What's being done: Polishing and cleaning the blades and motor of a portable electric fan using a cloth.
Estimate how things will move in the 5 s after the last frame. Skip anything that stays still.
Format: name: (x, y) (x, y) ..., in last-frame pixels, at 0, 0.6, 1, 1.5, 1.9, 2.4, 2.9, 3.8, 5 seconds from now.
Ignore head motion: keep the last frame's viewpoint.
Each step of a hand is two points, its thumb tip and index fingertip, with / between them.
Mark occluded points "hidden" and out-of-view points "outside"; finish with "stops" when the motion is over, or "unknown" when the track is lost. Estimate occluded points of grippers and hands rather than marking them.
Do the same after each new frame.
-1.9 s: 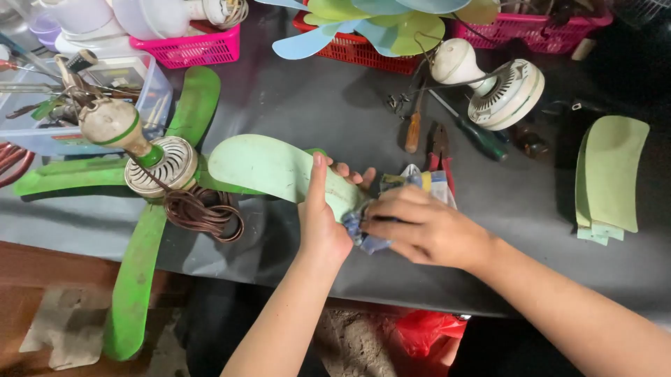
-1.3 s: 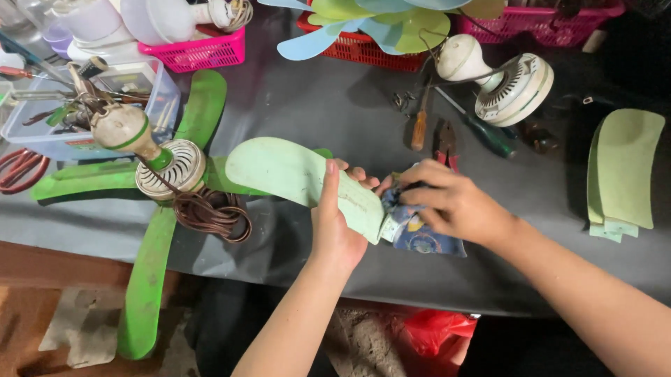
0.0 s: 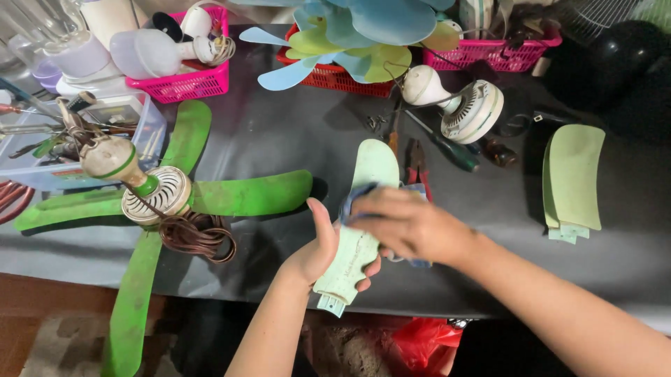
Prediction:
pale green fan blade: (360, 228) (376, 231) (373, 236) (378, 245) (328, 181) (362, 173) (277, 166) (237, 168) (329, 168)
patterned cleaning cloth: (386, 209) (419, 217) (413, 224) (413, 238) (420, 198) (367, 202) (403, 196) (333, 206) (375, 200)
left hand: (301, 213)/(384, 226) (335, 217)/(392, 224) (348, 224)/(395, 214) (381, 240)/(400, 232) (312, 176)/(352, 169) (326, 184)/(376, 184) (248, 175)/(274, 152) (251, 166)/(260, 163) (320, 189)/(319, 185)
right hand: (370, 230)/(352, 227) (396, 142)/(390, 138) (369, 183)/(360, 183) (377, 194)/(371, 196) (472, 121)/(467, 111) (357, 246)/(330, 228) (390, 200)/(392, 175) (354, 242)/(330, 221) (341, 201)/(346, 171)

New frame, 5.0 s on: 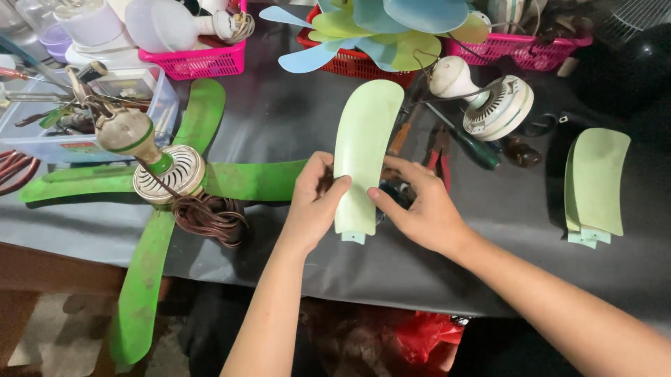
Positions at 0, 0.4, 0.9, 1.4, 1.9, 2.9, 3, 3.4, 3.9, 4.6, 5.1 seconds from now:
pale green fan blade: (362, 157) (568, 77) (598, 182) (578, 187) (616, 181) stops
patterned cleaning cloth: (392, 194) (392, 194) (392, 194) (392, 194) (394, 193) (472, 178) (470, 180) (496, 158) outside (605, 153) (605, 153)
fan with four green blades: (169, 175) (169, 175) (169, 175) (175, 175) (198, 169) (242, 167) (258, 178) (320, 173) (279, 171) (315, 177) (353, 179)
stack of pale green fan blades: (596, 185) (596, 185) (596, 185) (583, 200) (609, 195) stops
coiled brown power cord: (210, 218) (210, 218) (210, 218) (210, 218) (231, 223) (279, 235) (287, 243) (320, 245) (281, 246) (262, 222) (288, 222)
left hand: (345, 178)/(344, 174) (325, 169)/(320, 153) (149, 156)/(93, 179) (168, 139)/(139, 124) (184, 124)/(135, 117) (228, 132)/(147, 126) (255, 149)/(172, 143) (333, 154)/(272, 126) (277, 160)/(230, 115) (306, 177)/(304, 107) (344, 179)/(366, 125)
right hand: (369, 192)/(375, 161) (572, 98)/(644, 56) (608, 180)/(623, 160) (542, 171)/(558, 158) (435, 205)/(430, 178) (510, 169)/(496, 152) (508, 172)/(494, 152) (534, 145)/(534, 126) outside (523, 163)/(525, 147) (536, 158)/(527, 154)

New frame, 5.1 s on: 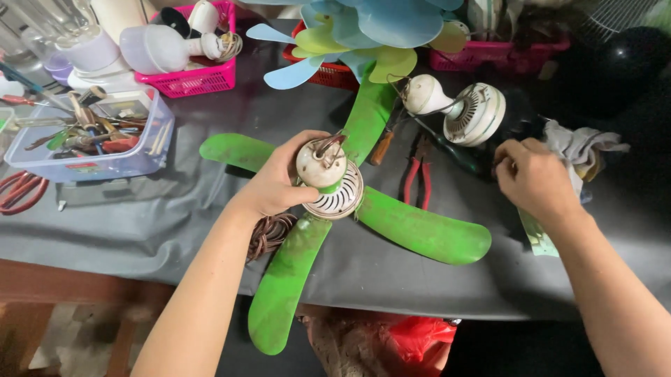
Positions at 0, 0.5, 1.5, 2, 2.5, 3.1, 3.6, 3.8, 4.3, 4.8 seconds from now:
fan with four green blades: (332, 190) (331, 192) (340, 218) (338, 215) (337, 216) (338, 218) (322, 212) (308, 212) (338, 236) (342, 252)
white bladeless fan motor: (457, 107) (457, 107) (457, 107) (457, 107) (407, 93) (414, 91) (462, 88) (456, 98) (447, 96) (427, 117)
screwdriver with round amber handle: (494, 164) (495, 168) (495, 176) (443, 180) hidden hidden hidden hidden hidden (447, 77)
coiled brown power cord: (269, 234) (261, 236) (244, 242) (244, 242) (244, 242) (244, 242) (267, 247) (255, 242) hidden hidden
left hand: (317, 193)/(335, 142) (337, 191)/(327, 163) (347, 210)/(342, 185) (336, 214)/(326, 168) (345, 217)/(329, 180) (345, 213)/(331, 194) (316, 211)/(306, 190) (285, 206)/(279, 182) (331, 244)/(338, 210) (333, 263)/(337, 233)
right hand: (509, 164)/(500, 159) (485, 172)/(486, 154) (483, 180)/(494, 172) (433, 181)/(426, 165) (427, 109)/(451, 87) (433, 100)/(454, 98) (470, 88)/(499, 93) (467, 94)/(492, 93) (455, 86)/(480, 60) (430, 80)/(433, 67)

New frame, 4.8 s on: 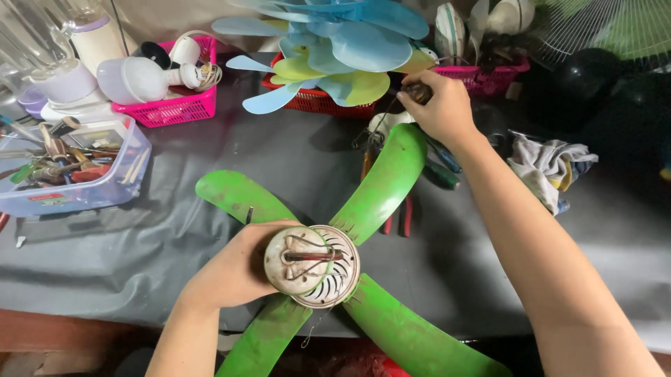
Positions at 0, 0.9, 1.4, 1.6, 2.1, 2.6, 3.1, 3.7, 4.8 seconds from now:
fan with four green blades: (321, 267) (192, 203) (195, 198) (195, 196) (215, 193) (207, 191) stops
white bladeless fan motor: (396, 120) (426, 110) (426, 110) (397, 115) (395, 120) (447, 115) (506, 107) (514, 92) (649, 61)
screwdriver with round amber handle: (417, 93) hidden hidden hidden hidden hidden (489, 157) (502, 152) (589, 128)
coiled brown power cord: hidden (168, 257) (171, 256) (175, 259) (198, 268) (183, 251) stops
left hand: (311, 279)/(314, 247) (159, 196)/(133, 169) (181, 182)/(167, 170) (186, 176)/(167, 159) (216, 176)/(196, 179) (288, 190)/(270, 185) (353, 151)/(367, 138) (354, 153)/(351, 153) (475, 158)/(477, 166)
right hand: (402, 96)/(404, 84) (540, 59)/(538, 41) (455, 110)/(450, 103) (397, 128)/(410, 135) (373, 137)/(376, 131) (426, 119)/(416, 117) (453, 172)/(448, 144) (464, 169)/(460, 136) (544, 133)/(549, 107)

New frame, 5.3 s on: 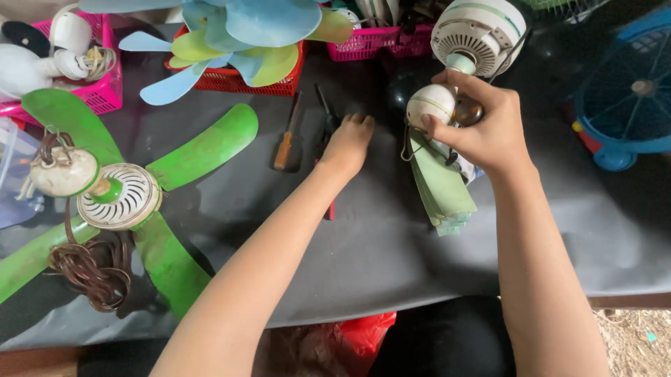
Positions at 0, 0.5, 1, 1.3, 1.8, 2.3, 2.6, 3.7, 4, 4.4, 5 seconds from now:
fan with four green blades: (118, 197) (118, 197) (118, 197) (118, 197) (118, 197) (118, 197) (118, 197) (200, 173) (226, 179) (236, 198) (236, 217)
white bladeless fan motor: (462, 63) (468, 60) (461, 66) (453, 65) (358, 108) (359, 113) (342, 122) stops
screwdriver with round amber handle: (468, 111) (475, 108) (469, 110) (459, 113) (445, 114) (431, 116) (424, 117) (337, 172) (368, 161) (342, 182) (294, 221)
green-handled screwdriver: (331, 124) (304, 132) stops
coiled brown power cord: (91, 272) (91, 272) (91, 272) (91, 272) (91, 272) (91, 272) (91, 272) (145, 270) (166, 273) (168, 275) (127, 246)
left hand: (344, 146)/(365, 135) (384, 152)/(380, 159) (395, 167)/(405, 164) (371, 158)/(381, 148) (326, 164)/(321, 153) (323, 175)/(321, 154) (157, 189)/(138, 195) (161, 170)/(135, 140) (185, 182)/(171, 154) (204, 209)/(186, 175) (218, 237)/(200, 202)
right hand: (428, 118)/(434, 90) (434, 116)/(438, 89) (429, 122)/(434, 91) (425, 127)/(426, 94) (366, 166)/(357, 135) (369, 160)/(368, 130) (393, 119)/(398, 104) (326, 181)/(327, 173) (355, 180)/(351, 182) (375, 152)/(364, 157) (267, 244)/(253, 178)

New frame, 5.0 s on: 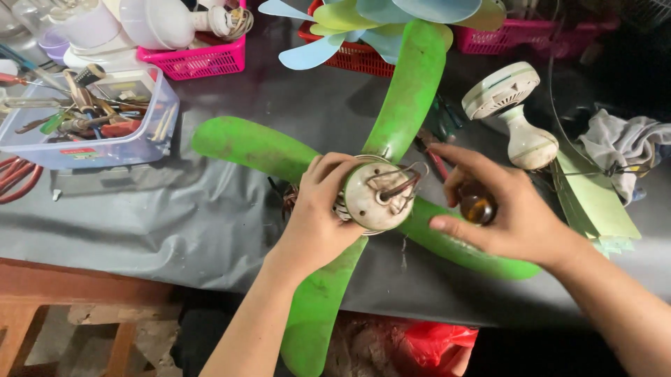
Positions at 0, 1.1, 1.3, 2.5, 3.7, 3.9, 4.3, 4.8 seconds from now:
fan with four green blades: (365, 194) (392, 206) (394, 207) (385, 207) (392, 180) (392, 186) (378, 193) (354, 190)
screwdriver with round amber handle: (477, 205) (451, 209) (453, 207) (478, 217) (479, 195) (480, 200) (477, 198) (509, 172)
coiled brown power cord: (290, 199) (305, 153) (357, 140) hidden hidden hidden hidden hidden
left hand: (376, 208)/(371, 167) (315, 160)/(285, 140) (326, 180)/(313, 137) (397, 236)/(414, 221) (400, 222)/(401, 201) (379, 210)/(400, 198) (371, 206)/(371, 191) (372, 188)/(338, 160)
right hand: (435, 225)/(433, 151) (398, 240)/(415, 165) (413, 229)/(419, 146) (447, 235)/(470, 231) (454, 208)/(444, 182) (455, 209)/(441, 192) (452, 199)/(438, 178) (471, 170)/(477, 161)

